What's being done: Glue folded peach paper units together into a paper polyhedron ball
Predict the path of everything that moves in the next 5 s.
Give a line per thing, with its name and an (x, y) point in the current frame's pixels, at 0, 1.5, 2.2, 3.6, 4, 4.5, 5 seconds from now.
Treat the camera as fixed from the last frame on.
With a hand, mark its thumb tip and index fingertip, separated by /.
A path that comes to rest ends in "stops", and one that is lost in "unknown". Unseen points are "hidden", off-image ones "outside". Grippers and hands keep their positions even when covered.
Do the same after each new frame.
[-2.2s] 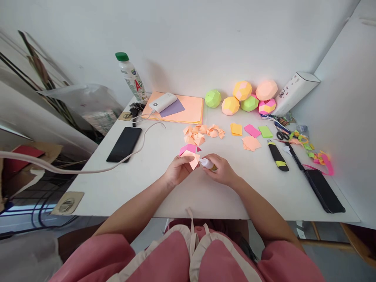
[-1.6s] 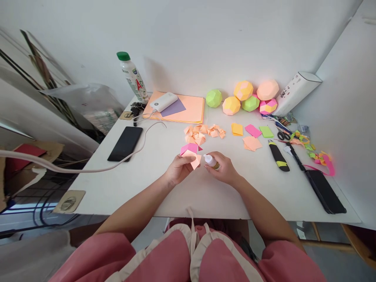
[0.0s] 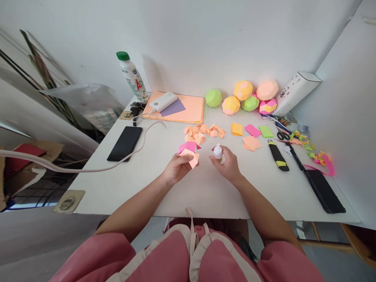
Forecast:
partly built pink and peach paper ball: (189, 154) (179, 144) (190, 152) (192, 154) (192, 154) (193, 155) (195, 156)
small white glue bottle: (218, 153) (232, 145) stops
folded peach paper unit: hidden (195, 140) (208, 156) (204, 159) (203, 159) stops
left hand: (194, 157)/(193, 157) (182, 143)/(180, 147) (194, 156)/(197, 157) (197, 157)/(200, 158) (198, 158)/(203, 153) (199, 158)/(200, 159) (201, 162)/(206, 162)
right hand: (212, 156)/(214, 149) (199, 144)/(198, 140) (211, 154)/(207, 163) (207, 157)/(205, 164) (206, 157)/(204, 163) (204, 158)/(204, 164) (203, 161)/(206, 169)

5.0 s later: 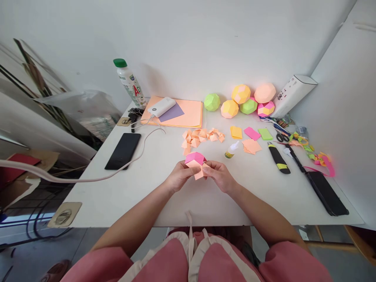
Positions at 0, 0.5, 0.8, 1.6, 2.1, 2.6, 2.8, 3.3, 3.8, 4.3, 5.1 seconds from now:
partly built pink and peach paper ball: (195, 163) (196, 161) (196, 161) (197, 159) (193, 164) (191, 162) (191, 162) (192, 161) (191, 161) (192, 162) (184, 156)
small white glue bottle: (232, 150) (232, 150) (232, 150) (232, 150) (232, 148) (210, 164) (210, 165) (208, 166) (206, 166) (208, 164) (252, 139)
left hand: (202, 168)/(207, 169) (205, 169)/(206, 168) (205, 171)/(206, 170) (201, 167)/(202, 167) (191, 173)/(191, 173) (193, 164)/(192, 166) (193, 165)/(194, 165) (193, 164)/(194, 165) (192, 162)/(193, 163) (193, 164)/(194, 163) (182, 157)/(184, 157)
right hand: (204, 167)/(207, 175) (204, 166)/(204, 171) (203, 167)/(204, 172) (208, 163)/(206, 171) (228, 154)/(235, 140) (215, 168)/(209, 162) (215, 169)/(209, 163) (210, 168)/(203, 165) (209, 173)/(201, 164) (209, 171)/(202, 162) (244, 140)/(251, 135)

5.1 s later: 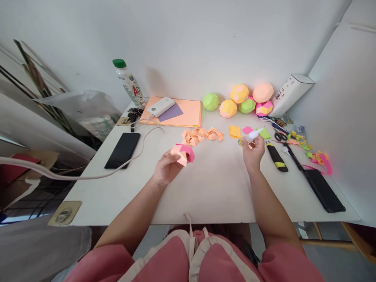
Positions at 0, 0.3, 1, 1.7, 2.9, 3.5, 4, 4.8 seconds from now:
partly built pink and peach paper ball: (183, 154) (183, 153) (193, 162) (195, 163) (193, 156) (191, 152) (188, 151) (188, 150)
small white glue bottle: (250, 137) (244, 141) (243, 141) (243, 141) (243, 141) (233, 144) (219, 157) (218, 156)
folded peach paper unit: (220, 136) (220, 136) (220, 148) (217, 156) (205, 161) (204, 158) (203, 156) (202, 155)
left hand: (181, 156)/(183, 156) (180, 153)/(185, 152) (192, 163)/(193, 165) (195, 164)/(197, 165) (194, 161)/(199, 158) (191, 159)/(196, 154) stops
right hand: (242, 139)/(249, 134) (236, 145)/(245, 137) (220, 153)/(217, 153) (219, 153)/(219, 149) (223, 150)/(224, 149) (231, 150)/(230, 140) (222, 163)/(215, 155) (222, 162)/(215, 154)

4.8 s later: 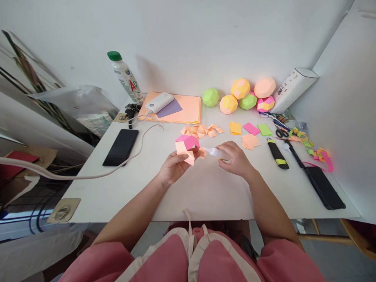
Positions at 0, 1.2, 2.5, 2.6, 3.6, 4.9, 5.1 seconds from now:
partly built pink and peach paper ball: (187, 147) (184, 146) (189, 149) (190, 151) (205, 155) (196, 155) (199, 158)
small white glue bottle: (218, 154) (219, 153) (221, 149) (223, 147) (239, 143) (237, 140) (237, 140)
folded peach paper unit: (201, 152) (200, 150) (204, 155) (205, 156) (216, 161) (212, 156) (213, 157)
left hand: (188, 155)/(195, 148) (185, 152)/(192, 141) (189, 155)/(194, 148) (189, 156)/(196, 150) (204, 159)/(210, 157) (197, 159)/(200, 160) (199, 161)/(202, 163)
right hand: (221, 159)/(215, 151) (223, 159)/(216, 151) (219, 155)/(221, 148) (220, 154)/(223, 147) (230, 149)/(240, 139) (215, 156)/(214, 159) (217, 154)/(217, 157)

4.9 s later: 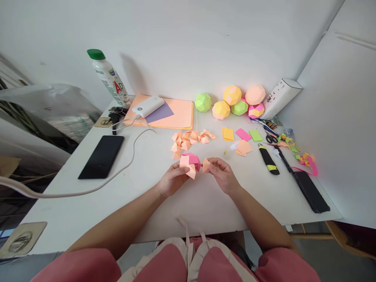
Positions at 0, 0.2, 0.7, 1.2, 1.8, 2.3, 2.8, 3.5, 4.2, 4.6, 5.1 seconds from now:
partly built pink and peach paper ball: (189, 164) (192, 167) (197, 168) (194, 170) (194, 169) (194, 168) (194, 168) (193, 166) (197, 170) (195, 169) (195, 167)
folded peach paper unit: (206, 165) (207, 166) (212, 164) (209, 167) (204, 173) (204, 173) (203, 176) (202, 174) (202, 179) (197, 181) (196, 180)
left hand: (190, 168)/(193, 169) (192, 171)/(196, 172) (197, 177)/(197, 177) (195, 174)/(194, 176) (195, 175)/(199, 174) (195, 176)/(199, 174) (197, 175)/(200, 174) (197, 174)/(201, 172) (195, 174)/(202, 175) (197, 169)/(199, 173) (195, 167)/(198, 171)
right hand: (209, 165)/(208, 168) (212, 163)/(211, 166) (215, 162)/(215, 165) (212, 167)/(215, 171) (206, 171)/(210, 174) (206, 172)/(209, 175) (205, 174)/(207, 176) (203, 173)/(204, 176) (202, 176)/(207, 181) (199, 179)/(203, 184) (199, 177)/(202, 183)

